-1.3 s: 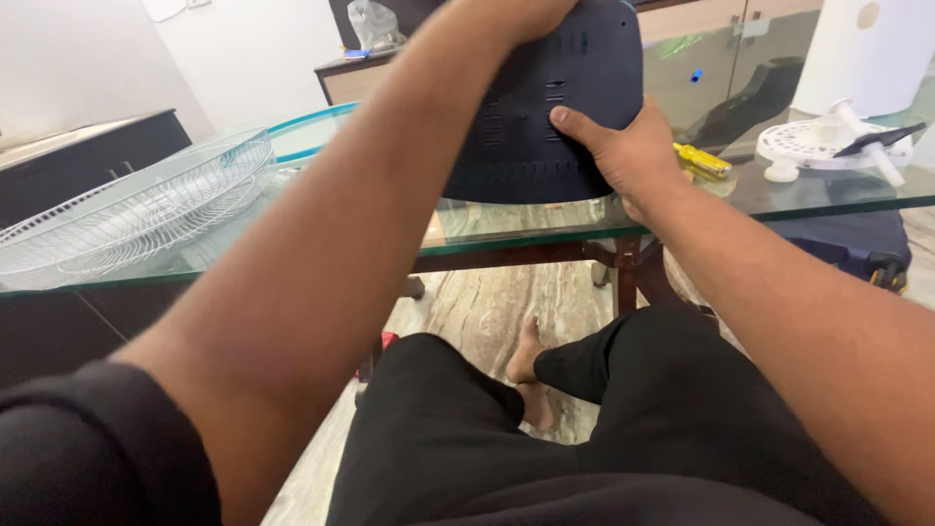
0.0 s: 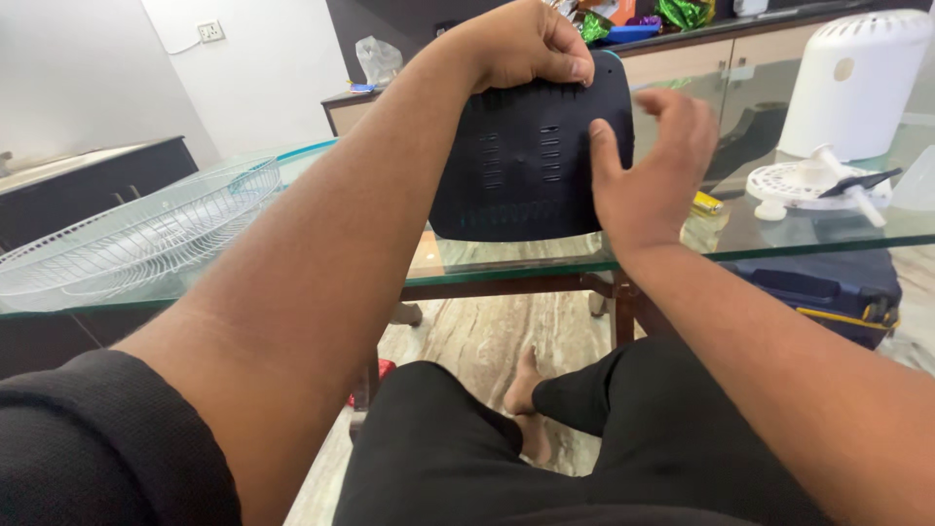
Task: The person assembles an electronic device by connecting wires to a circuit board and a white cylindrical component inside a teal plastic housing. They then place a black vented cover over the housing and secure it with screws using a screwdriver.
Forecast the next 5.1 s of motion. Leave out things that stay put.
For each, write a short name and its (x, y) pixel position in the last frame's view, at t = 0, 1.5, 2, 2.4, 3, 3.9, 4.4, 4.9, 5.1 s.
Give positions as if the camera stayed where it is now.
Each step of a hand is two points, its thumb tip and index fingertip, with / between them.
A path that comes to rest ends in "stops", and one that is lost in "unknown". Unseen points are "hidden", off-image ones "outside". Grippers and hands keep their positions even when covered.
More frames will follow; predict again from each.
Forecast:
small silver screw: hidden hidden (543, 187) (549, 180) (617, 101) (602, 69) (599, 64) stops
left hand: (581, 75)/(583, 76) (575, 89)/(603, 60) (581, 74)/(573, 58) (577, 78)/(587, 50) stops
right hand: (600, 127)/(643, 101) (626, 74)/(638, 82) (548, 183)/(549, 191) (549, 181)/(554, 181) (624, 99)/(623, 95) (608, 73)/(609, 69) (602, 70)/(611, 68) (594, 69)/(615, 74) (600, 82)/(605, 59)

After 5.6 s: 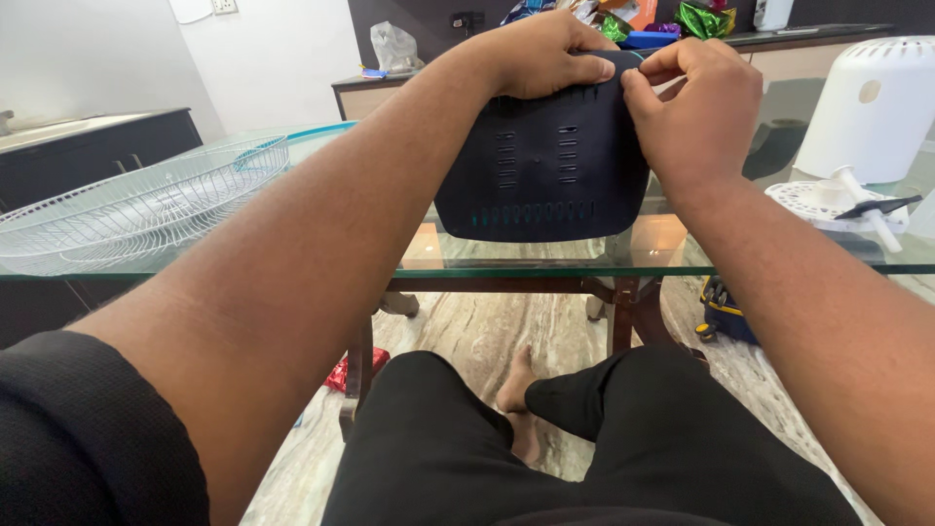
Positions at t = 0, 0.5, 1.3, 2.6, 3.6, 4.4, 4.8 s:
left hand: (605, 73)/(617, 58) (608, 72)/(620, 56) (611, 64)/(616, 49) (594, 116)/(579, 67) (596, 117)/(583, 71) (602, 117)/(587, 64) (604, 114)/(585, 72)

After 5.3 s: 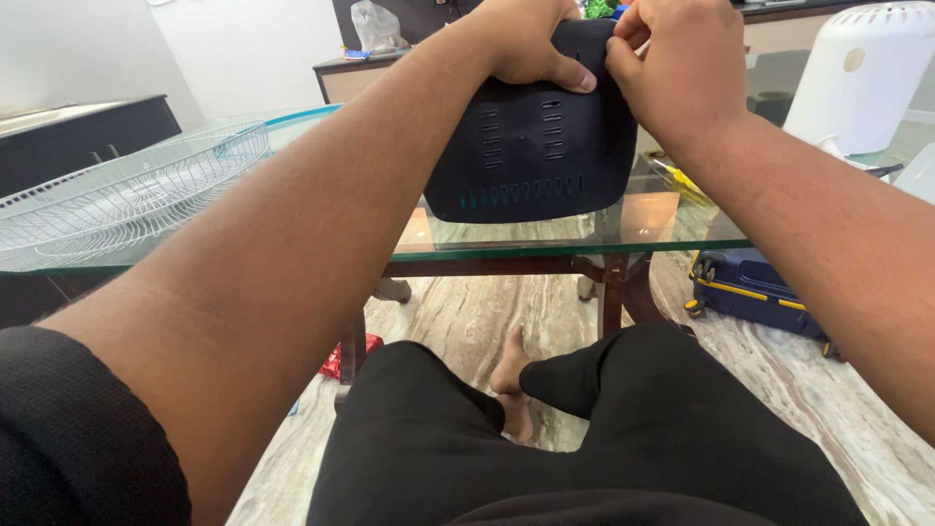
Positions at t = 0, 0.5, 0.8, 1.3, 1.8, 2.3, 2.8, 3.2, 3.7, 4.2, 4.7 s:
yellow screwdriver: (676, 175) (676, 175) (676, 175) (676, 175) (676, 175) (676, 175) (676, 175) (676, 175) (676, 175) (691, 180) (700, 172)
left hand: (587, 91)/(567, 43) (585, 93)/(565, 41) (586, 93)/(568, 43) (589, 91)/(573, 43) (588, 95)/(572, 43) (591, 93)/(576, 46) (588, 95)/(572, 45) (588, 93)/(572, 39) (604, 79)/(579, 26) (604, 82)/(577, 33) (603, 87)/(578, 34)
right hand: (625, 50)/(625, 45) (622, 48)/(620, 40) (618, 42)/(634, 53) (618, 57)/(637, 37) (632, 84)/(641, 79) (625, 70)/(642, 53) (621, 44)/(617, 75) (613, 56)/(635, 45) (715, 159)/(734, 166) (689, 195)/(715, 199) (698, 183)/(703, 169)

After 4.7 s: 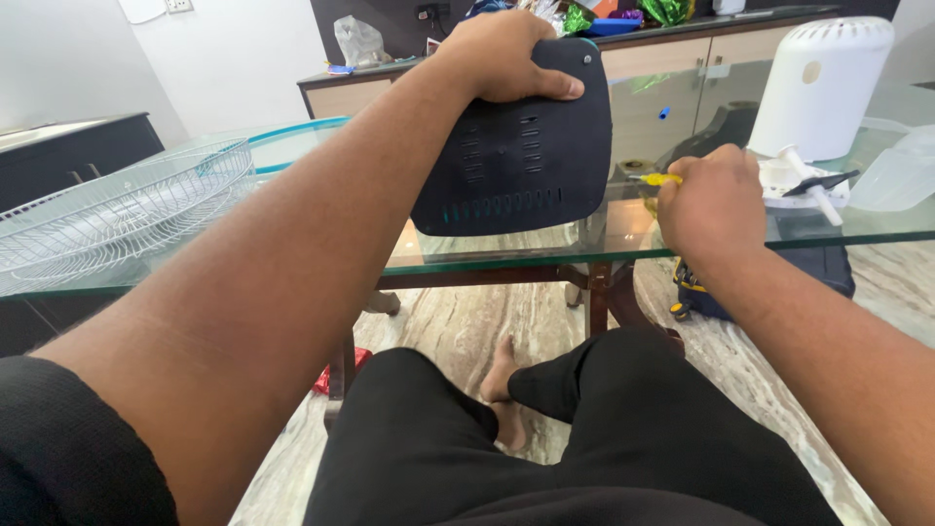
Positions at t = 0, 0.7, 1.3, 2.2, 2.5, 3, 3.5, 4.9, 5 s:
yellow screwdriver: (665, 180) (657, 158) (648, 185) (640, 194) (640, 196) (639, 197) (631, 188) (644, 92) (645, 89)
left hand: (574, 98)/(548, 47) (576, 94)/(544, 55) (571, 97)/(542, 62) (575, 95)/(544, 57) (574, 94)/(544, 53) (577, 93)/(547, 50) (577, 93)/(546, 55) (579, 91)/(538, 59) (577, 88)/(532, 65)
right hand: (671, 187)/(675, 174) (676, 145)/(690, 161) (659, 159)/(675, 178) (628, 199)/(645, 196) (629, 203)/(646, 196) (629, 204)/(647, 199) (637, 186)/(651, 194) (642, 93)/(635, 74) (637, 91)/(633, 71)

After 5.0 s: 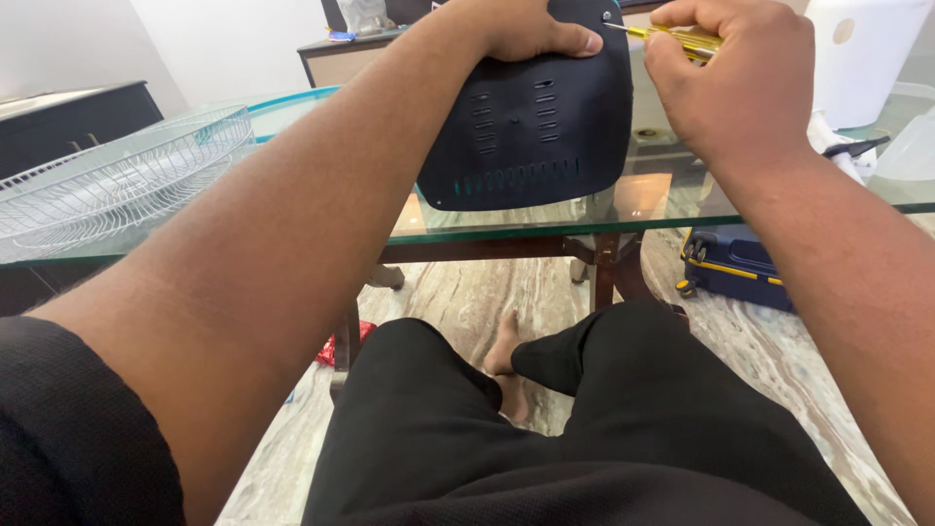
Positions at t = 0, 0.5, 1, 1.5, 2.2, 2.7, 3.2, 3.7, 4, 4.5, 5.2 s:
yellow screwdriver: (676, 38) (669, 27) (658, 9) (642, 16) outside (654, 11) (629, 13) (633, 4) (625, 4) outside (656, 9)
left hand: (595, 47)/(548, 22) (596, 46)/(554, 17) (592, 52)/(560, 16) (574, 91)/(572, 37) (575, 79)/(577, 42) (575, 84)/(577, 38) (576, 88)/(578, 42) (572, 90)/(574, 39) (572, 92)/(573, 39) (570, 91)/(573, 38) (571, 86)/(575, 32)
right hand: (663, 46)/(660, 24) (658, 45)/(657, 18) (651, 28)/outside (639, 32)/(619, 19) (651, 27)/(647, 19) (679, 9)/(682, 3) (671, 5)/(684, 3) (627, 8)/outside (626, 7)/(647, 16) (643, 18)/outside (665, 30)/outside

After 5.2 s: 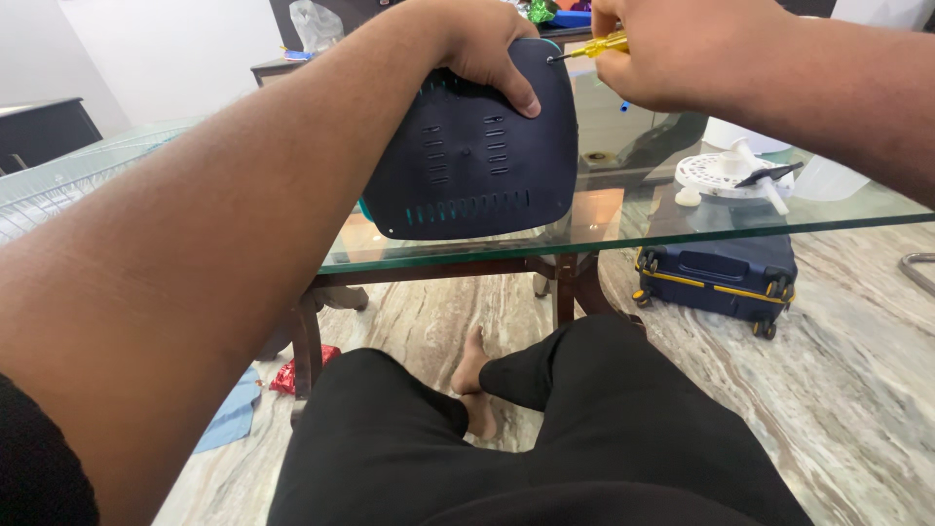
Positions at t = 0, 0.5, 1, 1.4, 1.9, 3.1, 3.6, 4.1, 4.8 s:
yellow screwdriver: (602, 47) (594, 43) (574, 42) (580, 44) (597, 36) (559, 53) (573, 48) (560, 57) (559, 62)
right hand: (611, 66)/(615, 35) (592, 61)/(587, 34) (579, 60)/(587, 46) (587, 56)/(599, 49) (585, 63)/(606, 63) (570, 46)/(588, 48) (583, 60)/(580, 36) (567, 49)/(610, 88) (578, 56)/(605, 99)

